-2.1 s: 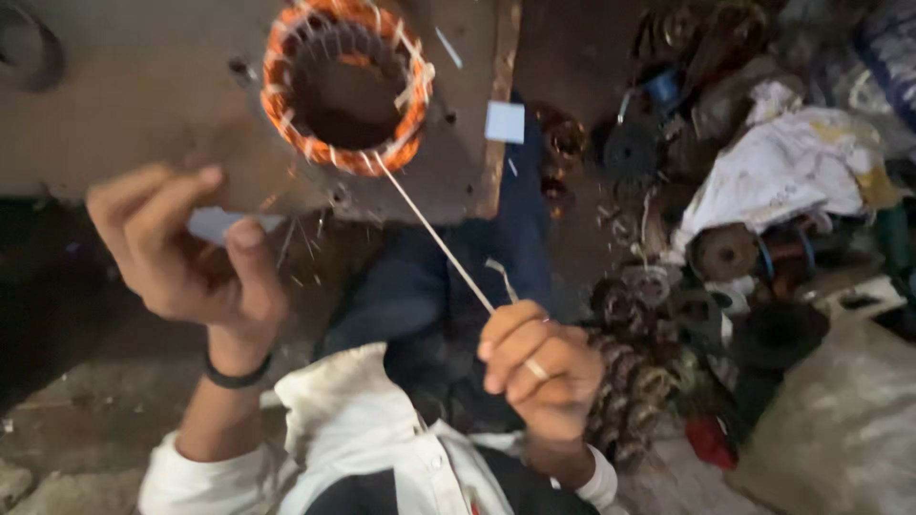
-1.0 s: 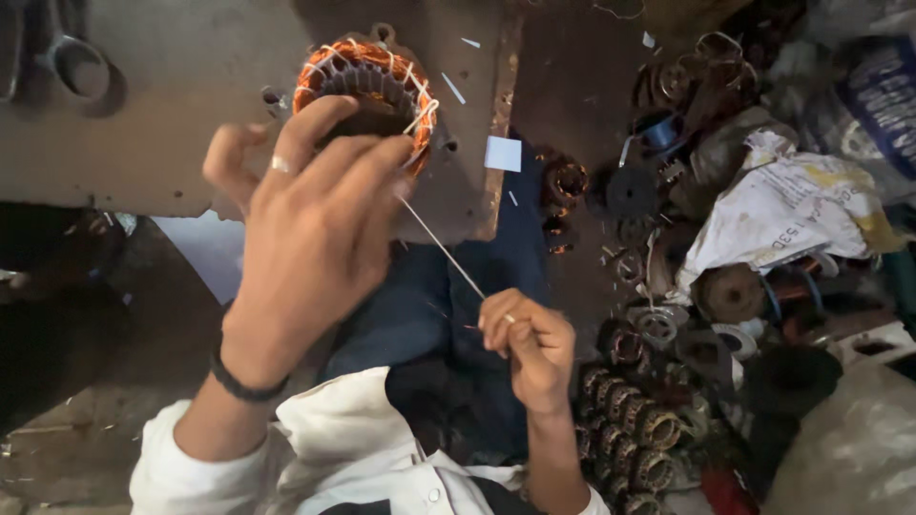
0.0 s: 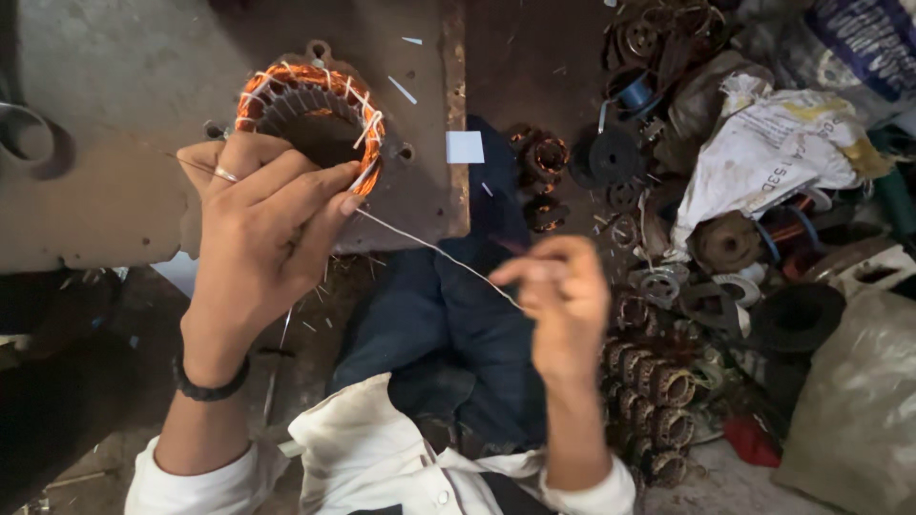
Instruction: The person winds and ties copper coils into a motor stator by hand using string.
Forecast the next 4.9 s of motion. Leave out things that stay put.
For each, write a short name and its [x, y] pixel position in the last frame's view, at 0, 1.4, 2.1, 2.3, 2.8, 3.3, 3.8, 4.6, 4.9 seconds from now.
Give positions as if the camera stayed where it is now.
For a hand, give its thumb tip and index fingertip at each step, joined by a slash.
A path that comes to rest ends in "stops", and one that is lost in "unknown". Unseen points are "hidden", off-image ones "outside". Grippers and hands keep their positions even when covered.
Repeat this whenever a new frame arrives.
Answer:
white binding string: [439, 252] [494, 229] [375, 235] [377, 197] [398, 245] [523, 232] [402, 209] [415, 206] [459, 200]
left hand: [359, 199]/[358, 176] [353, 205]/[343, 133] [343, 225]/[327, 195] [336, 225]/[309, 212] [363, 195]/[336, 192] [360, 194]/[342, 187] [361, 202]/[342, 191] [367, 202]/[351, 166] [363, 202]/[349, 173]
right hand: [538, 269]/[546, 255] [655, 267]/[657, 265] [409, 284]/[393, 293] [434, 223]/[412, 267] [415, 319]/[422, 312] [673, 274]/[679, 252] [447, 233]/[444, 222] [379, 177]/[404, 146] [357, 156]/[370, 143]

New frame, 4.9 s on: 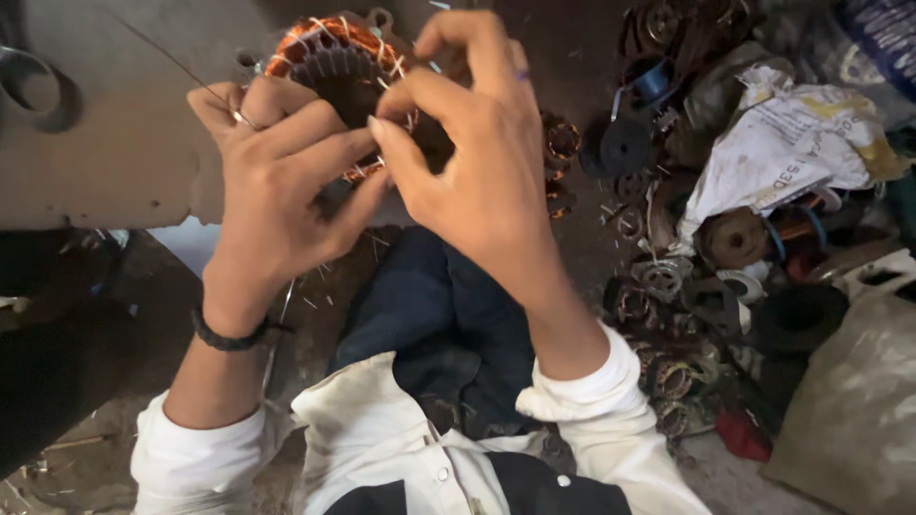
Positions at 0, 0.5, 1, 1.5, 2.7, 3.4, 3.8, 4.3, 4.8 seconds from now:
motor stator with copper coils: [341, 97] [343, 104] [338, 114] [309, 109] [306, 95] [305, 101] [308, 102] [305, 98] [292, 103]
white binding string: [479, 181] [538, 174] [436, 184] [398, 210] [528, 196] [381, 168] [392, 199] [404, 185] [348, 221]
left hand: [383, 178]/[371, 147] [385, 174]/[373, 153] [380, 194]/[363, 174] [350, 192]/[322, 182] [352, 168]/[339, 158] [357, 169]/[340, 162] [355, 172]/[349, 137] [353, 172]/[348, 148] [339, 181]/[314, 169]
right hand: [382, 128]/[396, 115] [896, 239]/outside [537, 241]/[548, 199] [434, 237]/[418, 265] [739, 167]/[739, 149] [403, 181]/[404, 165] [440, 183]/[451, 166] [559, 219]/[569, 182] [378, 273]/[373, 276]

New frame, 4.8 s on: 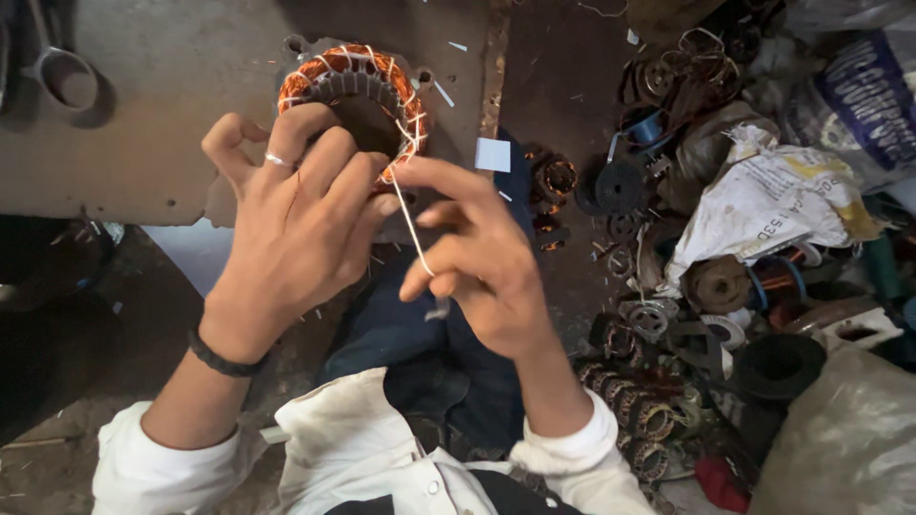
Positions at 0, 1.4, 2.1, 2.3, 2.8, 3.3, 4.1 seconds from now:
motor stator with copper coils: [352, 117] [382, 119] [382, 119] [381, 120] [397, 120] [402, 110] [408, 124]
white binding string: [414, 232] [400, 218] [372, 251] [389, 193] [354, 205] [361, 200] [378, 198]
left hand: [387, 194]/[368, 180] [395, 210]/[385, 194] [390, 198]/[388, 208] [389, 195]/[387, 207] [357, 171]/[363, 184] [365, 165]/[379, 177] [394, 186]/[386, 186]
right hand: [432, 282]/[417, 284] [360, 356]/[370, 337] [399, 317]/[406, 263] [401, 210]/[383, 139] [394, 181]/[401, 173] [392, 182]/[401, 159] [393, 153]/[392, 152]

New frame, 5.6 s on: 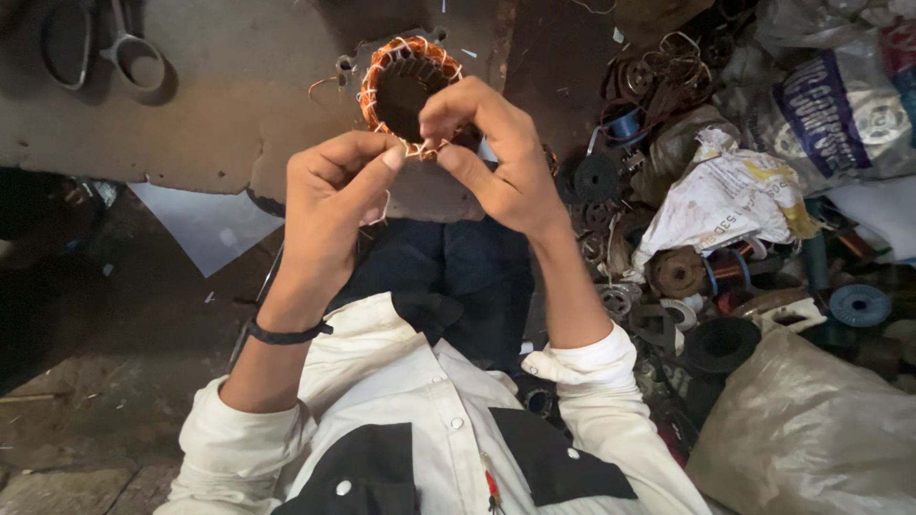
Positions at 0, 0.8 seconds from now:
white binding string: [394, 169] [396, 192]
left hand: [395, 160]/[407, 152] [396, 227]/[377, 219]
right hand: [427, 161]/[429, 130] [404, 142]/[415, 140]

